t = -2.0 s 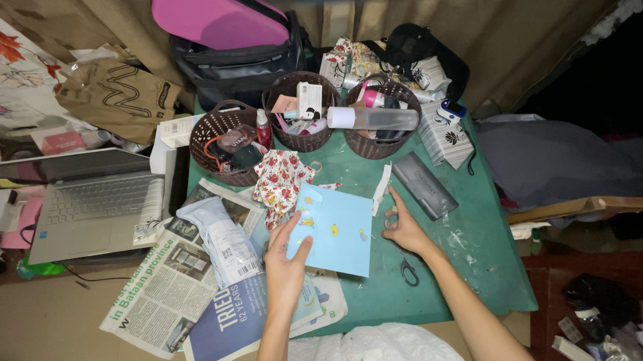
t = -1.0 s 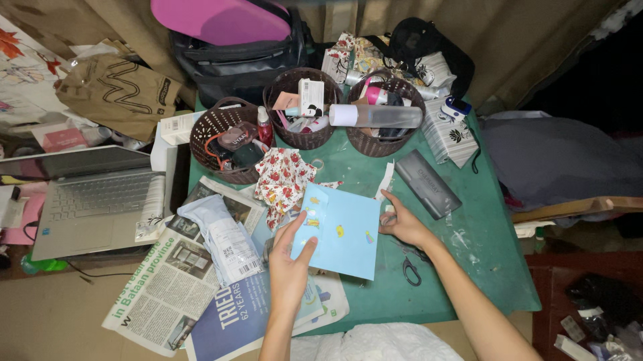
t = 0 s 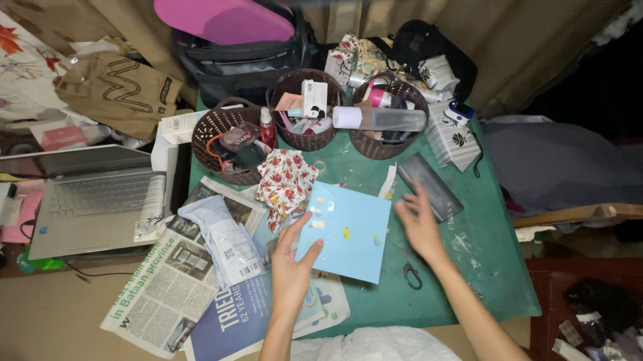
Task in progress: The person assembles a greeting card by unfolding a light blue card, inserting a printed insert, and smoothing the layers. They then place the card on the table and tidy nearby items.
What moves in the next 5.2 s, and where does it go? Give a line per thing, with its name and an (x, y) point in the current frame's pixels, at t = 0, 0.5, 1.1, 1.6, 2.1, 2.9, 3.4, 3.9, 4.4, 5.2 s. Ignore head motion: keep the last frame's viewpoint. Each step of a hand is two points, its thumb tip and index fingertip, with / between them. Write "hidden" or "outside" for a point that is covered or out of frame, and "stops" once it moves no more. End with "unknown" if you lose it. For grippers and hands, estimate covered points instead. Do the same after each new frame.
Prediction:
light blue card with stickers: (345, 232) (364, 254) (368, 224) (359, 212) (360, 206) (367, 210) stops
small roll of clear tape: (320, 167) (320, 167) (320, 167) (320, 167) (323, 145) (386, 171) (398, 191) (391, 212) (369, 235) (358, 234)
left hand: (322, 244)/(312, 215) (343, 269)/(352, 230) (349, 236)/(348, 191) (326, 189)/(323, 171) (325, 163)/(324, 158) (368, 183)/(371, 182) (383, 217)/(384, 206) (354, 210)/(363, 214) (343, 207)/(343, 205) (344, 191)/(343, 190)
right hand: (394, 202)/(414, 173) (386, 243)/(390, 205) (386, 237)/(405, 190) (374, 221)/(391, 183) (386, 222)/(401, 186) (392, 185)/(384, 169) (393, 206)/(384, 206) (385, 228)/(381, 224) (368, 242)/(364, 245) (356, 243)/(348, 244)

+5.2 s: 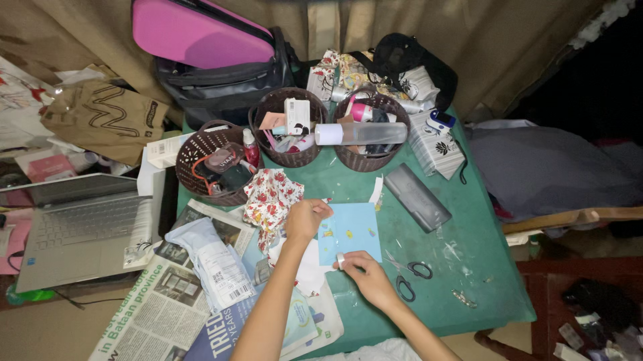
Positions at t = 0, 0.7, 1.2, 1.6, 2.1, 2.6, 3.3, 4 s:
small roll of clear tape: (341, 262) (340, 262) (338, 263) (339, 263) (340, 262) (340, 261) (339, 262) (341, 277)
left hand: (330, 213)/(329, 212) (331, 214)/(332, 214) (333, 215)/(333, 215) (337, 217)/(335, 216) (336, 216)/(329, 210) (338, 227)/(335, 216) (338, 251)/(334, 218) (340, 263)/(333, 220)
right hand: (344, 266)/(337, 266) (345, 264)/(339, 266) (342, 263)/(340, 269) (342, 262)/(339, 268) (341, 259)/(341, 270) (341, 257)/(339, 269) (339, 262)/(337, 272) (343, 276)/(341, 285)

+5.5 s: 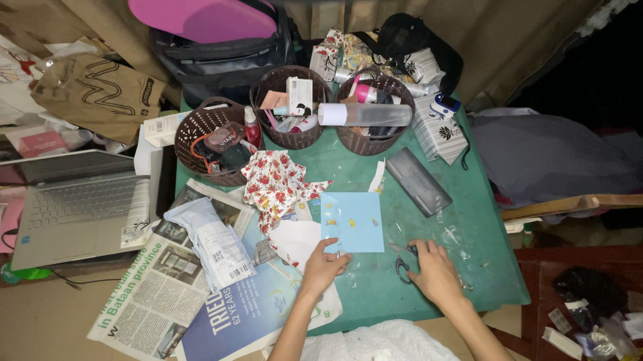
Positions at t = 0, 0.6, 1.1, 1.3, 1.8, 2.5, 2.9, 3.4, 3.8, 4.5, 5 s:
small roll of clear tape: (333, 257) (335, 254) (338, 259) (339, 260) (344, 262) stops
black-handled scissors: (405, 258) (417, 250) (413, 234) (403, 249) (369, 255) (368, 254) (366, 253) (367, 254) (390, 258) (429, 246) (429, 246)
left hand: (350, 257)/(337, 241) (351, 260)/(341, 248) (355, 263)/(342, 243) (355, 265)/(342, 244) (355, 268)/(345, 246) (355, 268)/(343, 246) (354, 269)/(343, 245) (355, 270)/(343, 244) stops
right hand: (410, 276)/(413, 245) (427, 267)/(424, 246) (407, 253)/(411, 217) (396, 268)/(399, 248) (364, 255)/(372, 263) (362, 256)/(369, 261) (358, 256)/(371, 261) (358, 261)/(369, 261) (387, 265)/(386, 259) (388, 241)/(379, 225) (360, 256)/(341, 228)

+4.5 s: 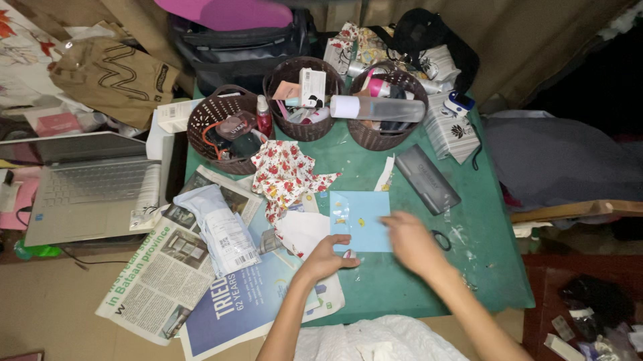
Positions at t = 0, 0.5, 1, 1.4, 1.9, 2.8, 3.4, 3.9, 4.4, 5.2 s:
light blue card with stickers: (360, 221) (360, 221) (360, 221) (360, 221) (360, 221) (360, 221) (361, 220) (364, 219) (384, 205) (374, 205)
small roll of clear tape: (350, 256) (349, 257) (345, 261) (347, 264) (345, 274) (300, 267) hidden hidden hidden hidden
left hand: (360, 264)/(349, 238) (359, 265)/(346, 240) (353, 271)/(347, 246) (354, 274)/(350, 248) (352, 286)/(351, 248) (310, 280)/(295, 240) (319, 254)/(304, 230) (318, 251)/(310, 233) (321, 212)/(328, 203) (345, 199)/(349, 190)
right hand: (393, 234)/(384, 218) (364, 248)/(346, 219) (360, 258)/(348, 220) (366, 236)/(352, 200) (367, 233)/(352, 197) (381, 222)/(383, 195) (371, 209)/(365, 181) (363, 210)/(363, 187) (407, 196)/(390, 185) (426, 211)/(403, 200)

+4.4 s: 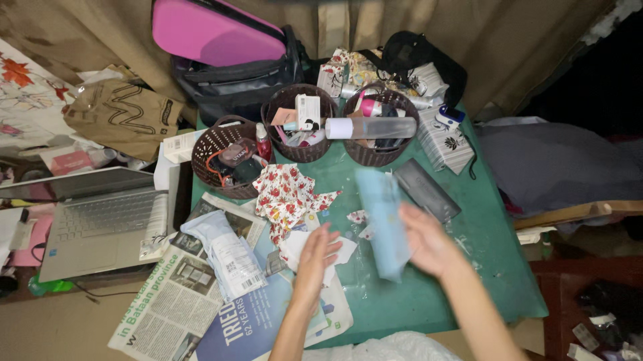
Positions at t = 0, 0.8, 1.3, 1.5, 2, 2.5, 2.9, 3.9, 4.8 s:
light blue card with stickers: (382, 224) (372, 225) (393, 219) (392, 222) (401, 244) (378, 240) (446, 194) (447, 145) (442, 149)
red floral wrapping paper sheet: (287, 197) (287, 197) (287, 197) (287, 197) (287, 197) (287, 197) (287, 197) (287, 197) (277, 186)
left hand: (321, 234)/(328, 225) (341, 221)/(345, 212) (386, 248)/(385, 226) (410, 267)/(403, 237) (363, 234)/(367, 231) (348, 232)/(349, 235) (340, 243)/(345, 243) (301, 256)/(301, 251) (247, 221)/(231, 199)
right hand: (403, 214)/(387, 204) (422, 229)/(400, 218) (401, 250)/(399, 217) (414, 240)/(408, 227) (436, 224)/(422, 216) (405, 252)/(398, 246) (472, 213)/(478, 195) (472, 164)/(483, 153) (407, 201)/(416, 175)

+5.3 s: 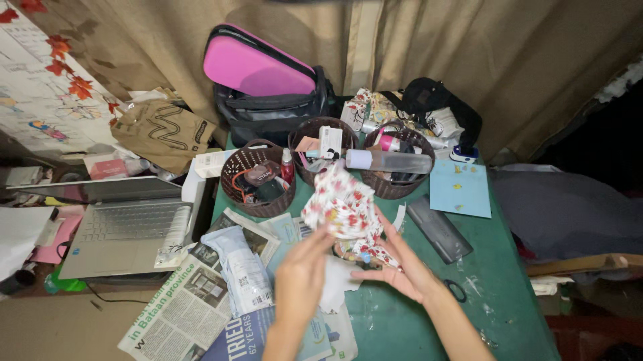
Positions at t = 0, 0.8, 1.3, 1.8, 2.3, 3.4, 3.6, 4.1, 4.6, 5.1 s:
black-handled scissors: (453, 290) (453, 290) (453, 290) (453, 290) (453, 290) (453, 290) (443, 286) (445, 277) (411, 184) hidden
red floral wrapping paper sheet: (345, 213) (359, 240) (375, 240) (257, 181) (240, 175) (236, 168) stops
left hand: (321, 252)/(329, 235) (371, 259)/(323, 203) (378, 262)/(358, 216) (249, 190)/(230, 177) (231, 189)/(220, 178) (306, 235)/(297, 199) (321, 235)/(313, 202) (321, 237)/(315, 205) (308, 240)/(300, 206) (291, 249)/(277, 218)
right hand: (392, 228)/(374, 211) (389, 259)/(387, 211) (390, 254)/(389, 210) (397, 247)/(404, 204) (401, 246)/(403, 211) (450, 284)/(452, 261) (445, 304)/(452, 279) (446, 291)/(449, 267) (417, 198)/(421, 175) (331, 168)/(332, 158)

